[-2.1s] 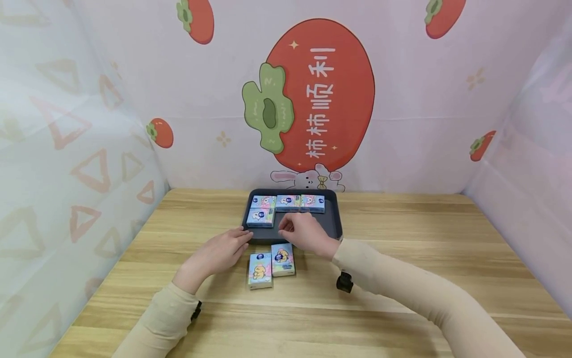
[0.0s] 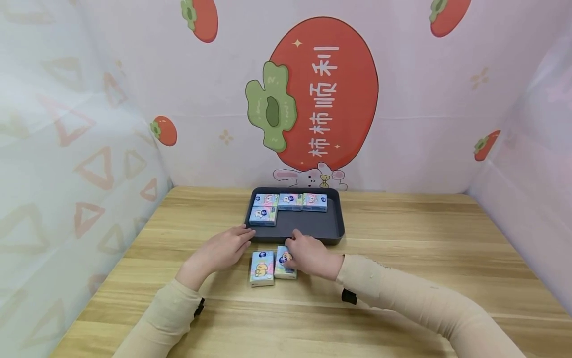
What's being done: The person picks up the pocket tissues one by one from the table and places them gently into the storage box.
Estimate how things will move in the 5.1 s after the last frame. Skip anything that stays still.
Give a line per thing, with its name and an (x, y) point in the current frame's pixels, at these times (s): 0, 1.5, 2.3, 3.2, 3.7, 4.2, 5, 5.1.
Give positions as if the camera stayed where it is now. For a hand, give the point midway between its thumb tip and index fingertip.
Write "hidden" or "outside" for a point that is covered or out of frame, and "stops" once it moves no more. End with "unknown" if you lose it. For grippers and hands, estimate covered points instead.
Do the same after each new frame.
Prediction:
blue cartoon pocket tissue pack: (286, 263) (291, 272) (297, 273) (300, 266) (300, 258) (301, 248) (302, 228) (301, 225)
right hand: (282, 259) (288, 268) (292, 263) (299, 256) (302, 249) (304, 241) (305, 223) (305, 219)

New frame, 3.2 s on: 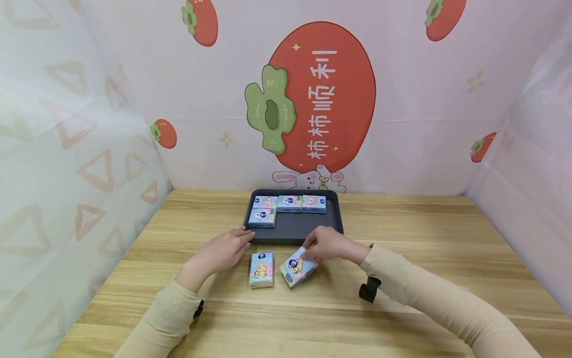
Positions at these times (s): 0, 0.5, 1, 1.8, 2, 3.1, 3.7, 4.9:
blue cartoon pocket tissue pack: (299, 266) (299, 258) (300, 249) (301, 229) (301, 227) (296, 215) (294, 214) (289, 214)
right hand: (298, 257) (301, 250) (303, 242) (304, 224) (304, 220) (300, 212) (298, 211) (295, 211)

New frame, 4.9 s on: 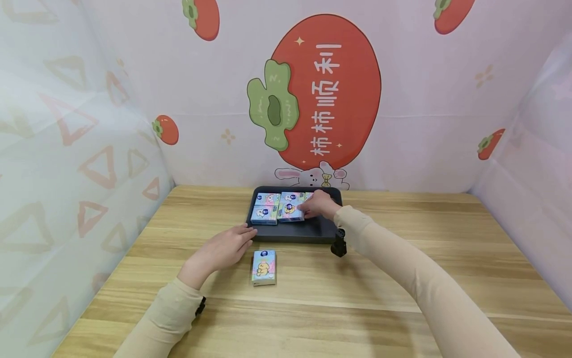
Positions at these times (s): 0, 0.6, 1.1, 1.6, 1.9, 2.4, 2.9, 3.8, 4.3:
right hand: (297, 208) (297, 209) (298, 209) (300, 209) (301, 210) (299, 212) (301, 211) (299, 213) (290, 228)

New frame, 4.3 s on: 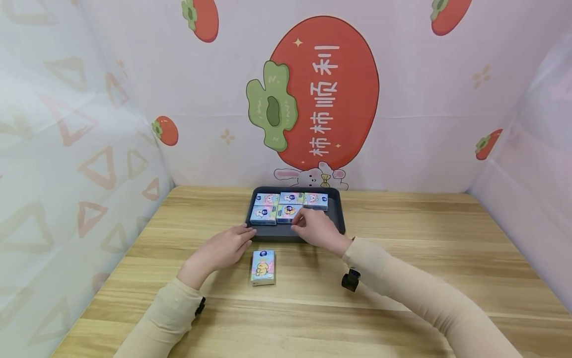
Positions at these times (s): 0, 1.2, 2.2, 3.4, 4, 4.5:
right hand: (289, 228) (260, 256) (256, 262) (259, 264) (264, 260) (267, 259)

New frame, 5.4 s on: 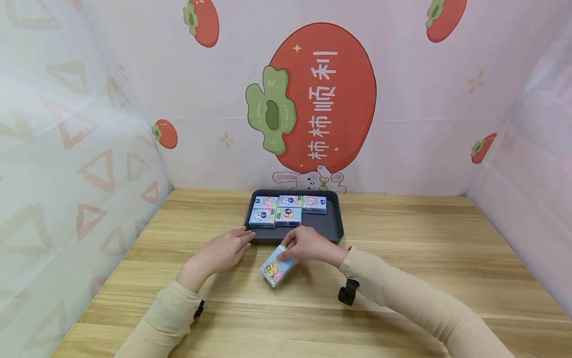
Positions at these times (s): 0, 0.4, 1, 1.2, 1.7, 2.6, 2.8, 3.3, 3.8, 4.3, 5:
blue cartoon pocket tissue pack: (278, 266) (283, 259) (294, 246) (297, 243) (304, 234) (315, 220) stops
right hand: (276, 255) (283, 250) (295, 239) (298, 236) (306, 227) (319, 214) (320, 212) (321, 210) (320, 213) stops

